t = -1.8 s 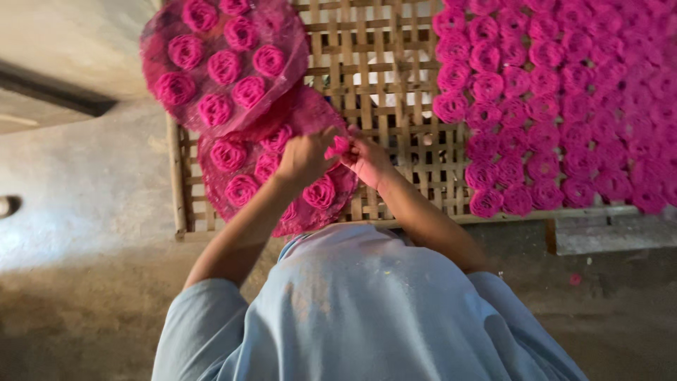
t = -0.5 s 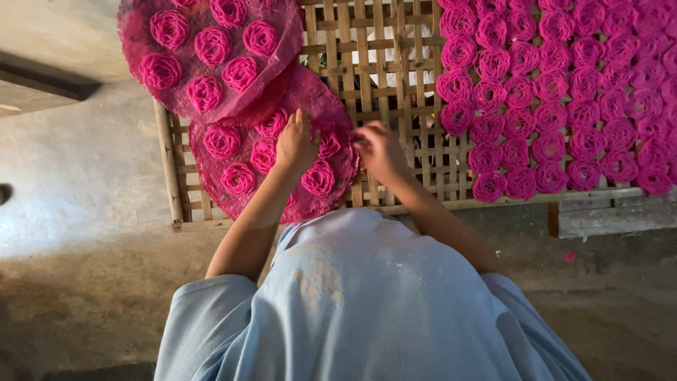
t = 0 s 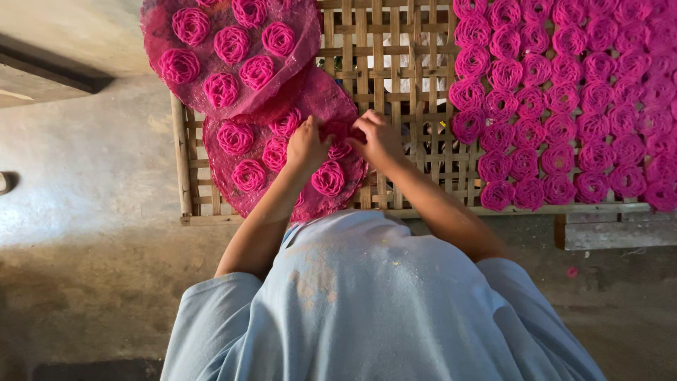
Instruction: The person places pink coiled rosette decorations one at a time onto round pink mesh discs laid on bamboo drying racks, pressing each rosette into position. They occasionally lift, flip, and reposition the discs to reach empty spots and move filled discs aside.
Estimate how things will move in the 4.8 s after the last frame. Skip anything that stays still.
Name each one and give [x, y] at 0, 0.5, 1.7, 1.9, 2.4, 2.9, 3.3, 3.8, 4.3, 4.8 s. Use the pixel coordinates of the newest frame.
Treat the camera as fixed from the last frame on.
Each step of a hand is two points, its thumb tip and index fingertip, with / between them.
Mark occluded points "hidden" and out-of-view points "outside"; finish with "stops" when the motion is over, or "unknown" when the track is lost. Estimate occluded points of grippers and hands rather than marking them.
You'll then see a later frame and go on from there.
round pink mesh disc: [286, 146] [286, 146] [286, 146] [286, 146] [286, 146] [286, 146] [286, 146] [286, 146] [272, 144] [292, 150]
pink coiled rosette: [338, 146] [342, 134] [424, 149] [465, 159] [456, 160] [457, 154] stops
pink coiled rosette: [328, 178] [328, 178] [328, 178] [328, 178] [328, 178] [325, 179] [395, 188] [464, 193] [459, 175] [459, 175]
left hand: [330, 135]/[321, 125] [335, 126]/[335, 120] [401, 181]/[427, 154] [376, 180]/[392, 160] [320, 179]/[325, 157] [319, 181]/[318, 169] [380, 203]/[382, 175] [297, 165]/[295, 148] [225, 163]/[196, 141] [241, 159]/[237, 146]
right hand: [348, 141]/[357, 131] [352, 130]/[350, 132] [442, 146]/[439, 142] [476, 152]/[477, 147] [468, 158]/[477, 150] [424, 177]/[427, 168] [412, 187]/[406, 177] [466, 195]/[482, 183] [348, 139]/[354, 118] [344, 122]/[347, 98]

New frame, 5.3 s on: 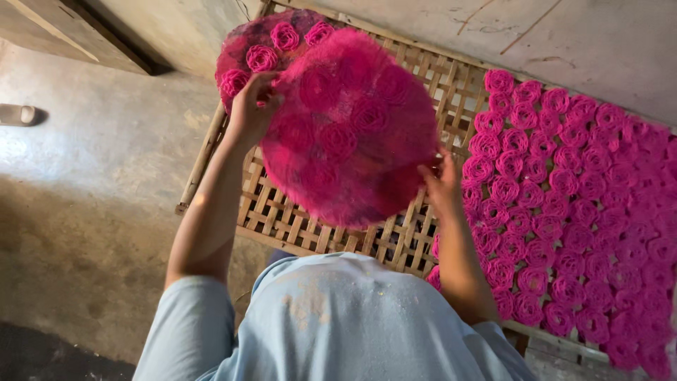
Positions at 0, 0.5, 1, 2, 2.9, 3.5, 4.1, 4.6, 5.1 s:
pink coiled rosette: [394, 83] [379, 85] [415, 70] [473, 68] stops
pink coiled rosette: [357, 70] [357, 70] [357, 70] [351, 68] [469, 91] stops
pink coiled rosette: [369, 114] [369, 114] [369, 114] [369, 114] [361, 114] [395, 123] [458, 116] [462, 111] [462, 111]
pink coiled rosette: [319, 88] [319, 88] [319, 88] [319, 88] [319, 88] [319, 88] [319, 88] [318, 87] [419, 130]
left hand: [280, 103]/[274, 80] [340, 128]/[341, 112] [336, 91]/[334, 75] [348, 80]/[344, 65] [355, 111]/[354, 90] [384, 121]/[383, 107] [315, 94]/[302, 77] [318, 78]/[310, 74] [345, 128]/[344, 106]
right hand: [419, 167]/[436, 148] [372, 103]/[371, 98] [433, 53]/[429, 55] [476, 70]/[495, 49] [467, 88]/[476, 80] [413, 111]/[406, 116] [462, 114]/[470, 100] [425, 108]/[431, 99] [417, 126]/[419, 119]

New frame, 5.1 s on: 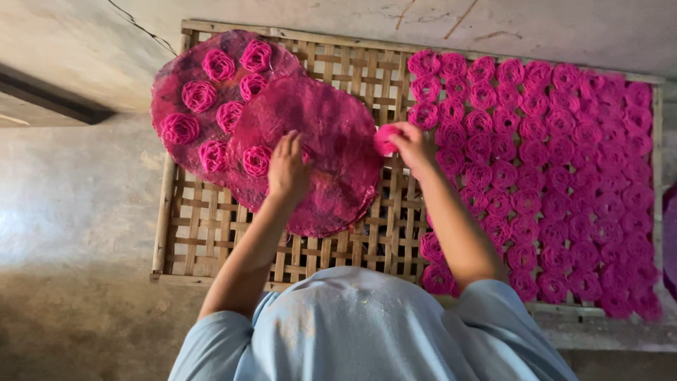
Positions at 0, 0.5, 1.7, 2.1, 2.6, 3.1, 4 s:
round pink mesh disc: [306, 157] [306, 157] [306, 157] [306, 157] [306, 157] [309, 152] [274, 146]
pink coiled rosette: [388, 139] [421, 139] [427, 131] stops
pink coiled rosette: [305, 157] [300, 161] [410, 168] [423, 155] stops
pink coiled rosette: [285, 193] [285, 193] [285, 193] [295, 183] [410, 184] [415, 186] hidden
pink coiled rosette: [256, 161] [256, 161] [256, 161] [256, 161] [256, 161] [256, 161] [404, 207]
left hand: [313, 156]/[306, 133] [296, 154]/[289, 144] [281, 186]/[266, 175] [298, 182]/[292, 181] [286, 180]/[267, 161] [245, 147]/[243, 145] [248, 135]/[243, 137]
right hand: [385, 133]/[385, 125] [419, 139]/[428, 123] [396, 169]/[404, 156] [326, 190]/[323, 189] [409, 180]/[412, 172] [395, 180]/[408, 167] [417, 192]/[416, 187]

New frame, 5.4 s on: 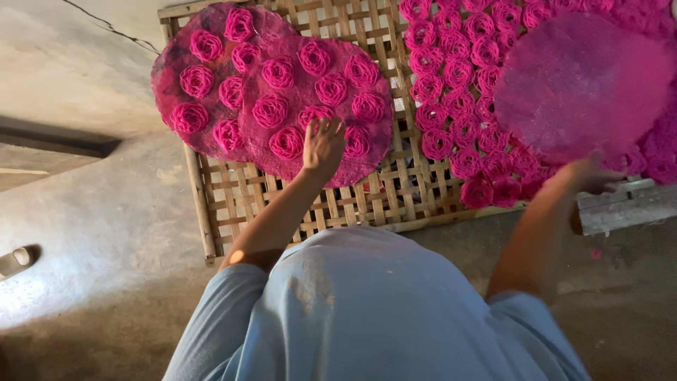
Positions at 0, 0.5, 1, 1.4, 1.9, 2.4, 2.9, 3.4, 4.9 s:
pink coiled rosette: [355, 141] [357, 140] [431, 174] [436, 175] stops
pink coiled rosette: hidden [320, 160] [320, 160] [321, 161] [398, 196] [443, 203] [443, 199] stops
pink coiled rosette: [368, 106] [368, 106] [368, 106] [368, 106] [368, 106] [368, 106] [366, 108] [371, 93] outside
left hand: [344, 138]/[344, 121] [364, 147]/[361, 130] [324, 172]/[322, 146] [313, 160]/[308, 147] [376, 215]/[385, 193] [334, 198]/[339, 182] [326, 188]/[328, 182] [320, 182]/[319, 181] [275, 69]/[263, 65]
right hand: [614, 139]/[633, 168] [386, 150]/[381, 147] [430, 170]/[437, 159] [430, 178]/[444, 164] [400, 191]/[391, 185] [445, 206]/[458, 190] [375, 136]/[378, 123] [377, 82]/[374, 83] [313, 44]/[314, 43]

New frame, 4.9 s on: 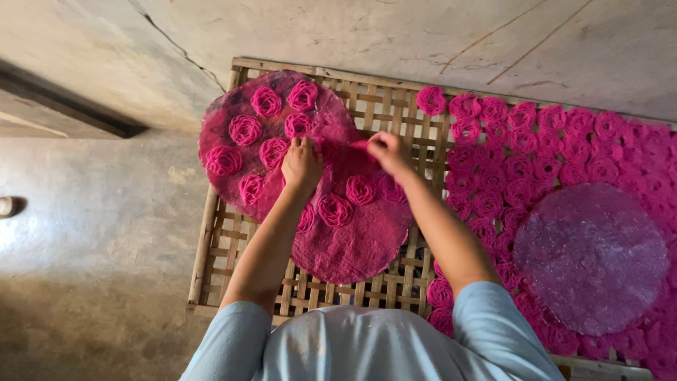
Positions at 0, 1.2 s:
pink coiled rosette: [353, 146] [437, 127]
pink coiled rosette: [315, 151] [431, 153]
left hand: [322, 152]/[312, 145] [384, 181]/[386, 166]
right hand: [365, 144]/[366, 141] [434, 144]/[435, 132]

